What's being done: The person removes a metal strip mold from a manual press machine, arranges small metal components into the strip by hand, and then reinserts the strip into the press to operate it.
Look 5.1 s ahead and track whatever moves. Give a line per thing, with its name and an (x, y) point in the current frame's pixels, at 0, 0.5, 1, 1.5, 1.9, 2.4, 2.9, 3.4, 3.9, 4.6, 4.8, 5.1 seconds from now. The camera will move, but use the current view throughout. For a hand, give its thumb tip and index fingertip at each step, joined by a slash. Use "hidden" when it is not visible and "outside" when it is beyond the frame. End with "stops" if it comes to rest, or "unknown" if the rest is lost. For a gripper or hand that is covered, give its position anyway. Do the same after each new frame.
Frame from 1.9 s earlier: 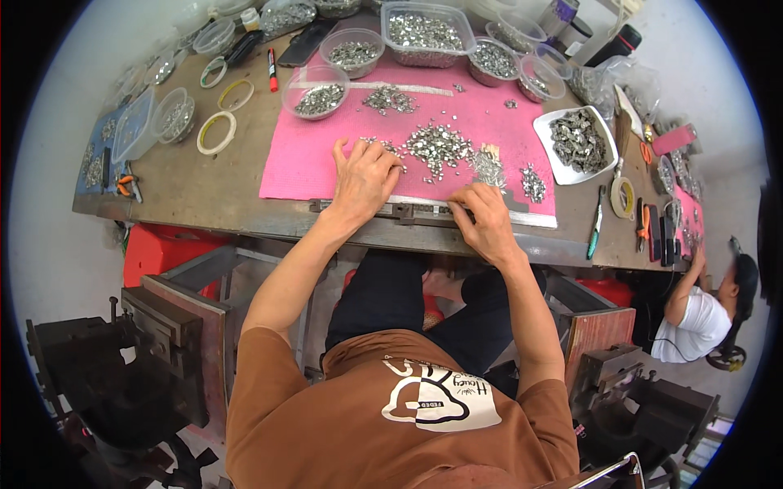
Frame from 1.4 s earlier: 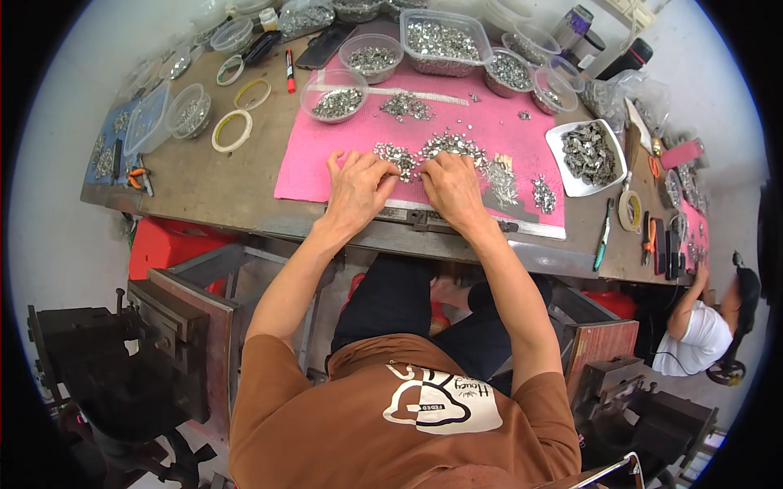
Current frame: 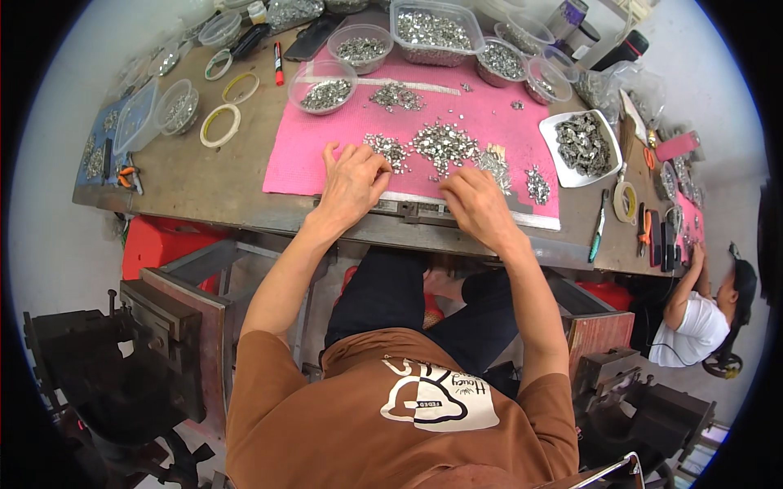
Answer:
small silver metal link: hidden (393, 171) (395, 173) (466, 210) hidden hidden hidden hidden hidden hidden hidden hidden
thin metal pin: hidden hidden hidden hidden hidden hidden (496, 202) (475, 209) hidden hidden hidden hidden
left hand: (386, 173)/(384, 169) (387, 174)/(385, 170) (392, 177)/(390, 174) (457, 214)/(457, 208) (424, 188)/(428, 183) (401, 166)/(401, 160) (447, 197)/(448, 193) (458, 213)/(463, 206) (428, 186)/(432, 159) (413, 197)/(418, 180) (406, 181)/(409, 173) (421, 182)/(419, 176)
right hand: (446, 193)/(444, 186) (418, 173)/(415, 167) (446, 175)/(448, 172) (473, 217)/(478, 211) (473, 214)/(474, 206) (482, 212)/(488, 205) (497, 209)/(500, 205) (479, 214)/(485, 202) (473, 215)/(479, 202) (467, 199)/(458, 182) (475, 193)/(467, 181) (473, 184)/(469, 175)

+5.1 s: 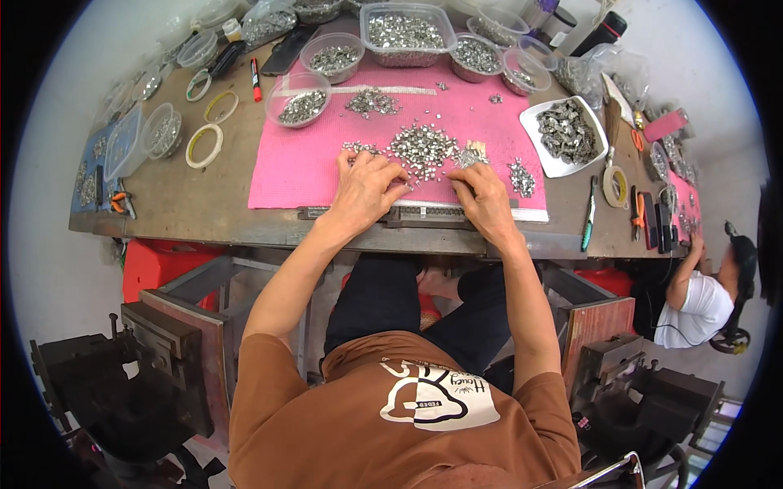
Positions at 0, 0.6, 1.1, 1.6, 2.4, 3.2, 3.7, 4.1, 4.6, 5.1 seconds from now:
small silver metal link: (409, 183) (404, 186) (405, 186) (408, 186) (429, 209) hidden hidden hidden hidden hidden
small silver metal link: hidden hidden hidden hidden hidden hidden (416, 184) (441, 208) (446, 207) (447, 207)
left hand: (404, 186)/(401, 180) (397, 190)/(395, 184) (398, 189)/(398, 184) (401, 190)/(399, 187) (420, 212)/(421, 204) (403, 182)/(399, 176) (411, 188)/(406, 182) (437, 213)/(434, 203) stops
right hand: (456, 183)/(452, 175) (444, 186)/(446, 181) (442, 204)/(444, 201) (439, 188)/(438, 182) (440, 208)/(441, 204) (450, 203)/(453, 199) (452, 192)/(452, 186) (448, 179)/(453, 175) (454, 210)/(456, 207) (457, 207)/(456, 202)

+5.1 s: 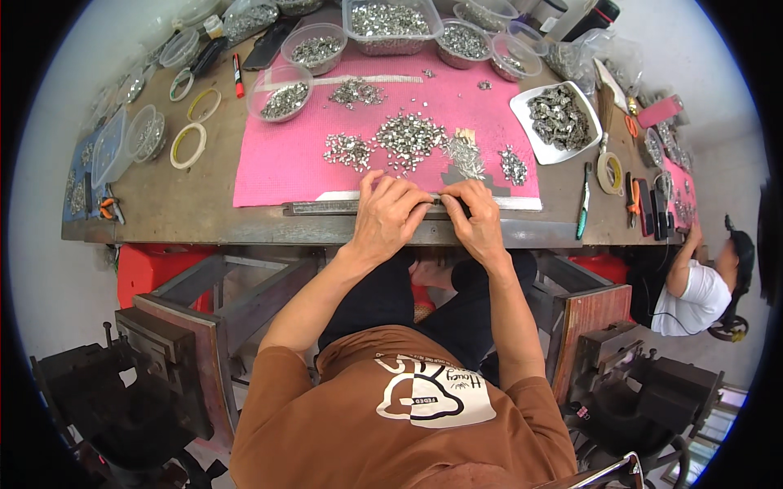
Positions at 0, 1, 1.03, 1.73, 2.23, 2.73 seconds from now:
left hand: (425, 205)/(425, 197) (432, 203)/(428, 194) (433, 204)/(429, 196) (385, 169)/(383, 164) (397, 177)/(395, 174) (395, 177)/(394, 174)
right hand: (446, 197)/(445, 192) (449, 197)/(450, 190) (449, 197)/(450, 190) (431, 165)/(429, 158) (442, 184)/(445, 180) (435, 192)/(436, 186)

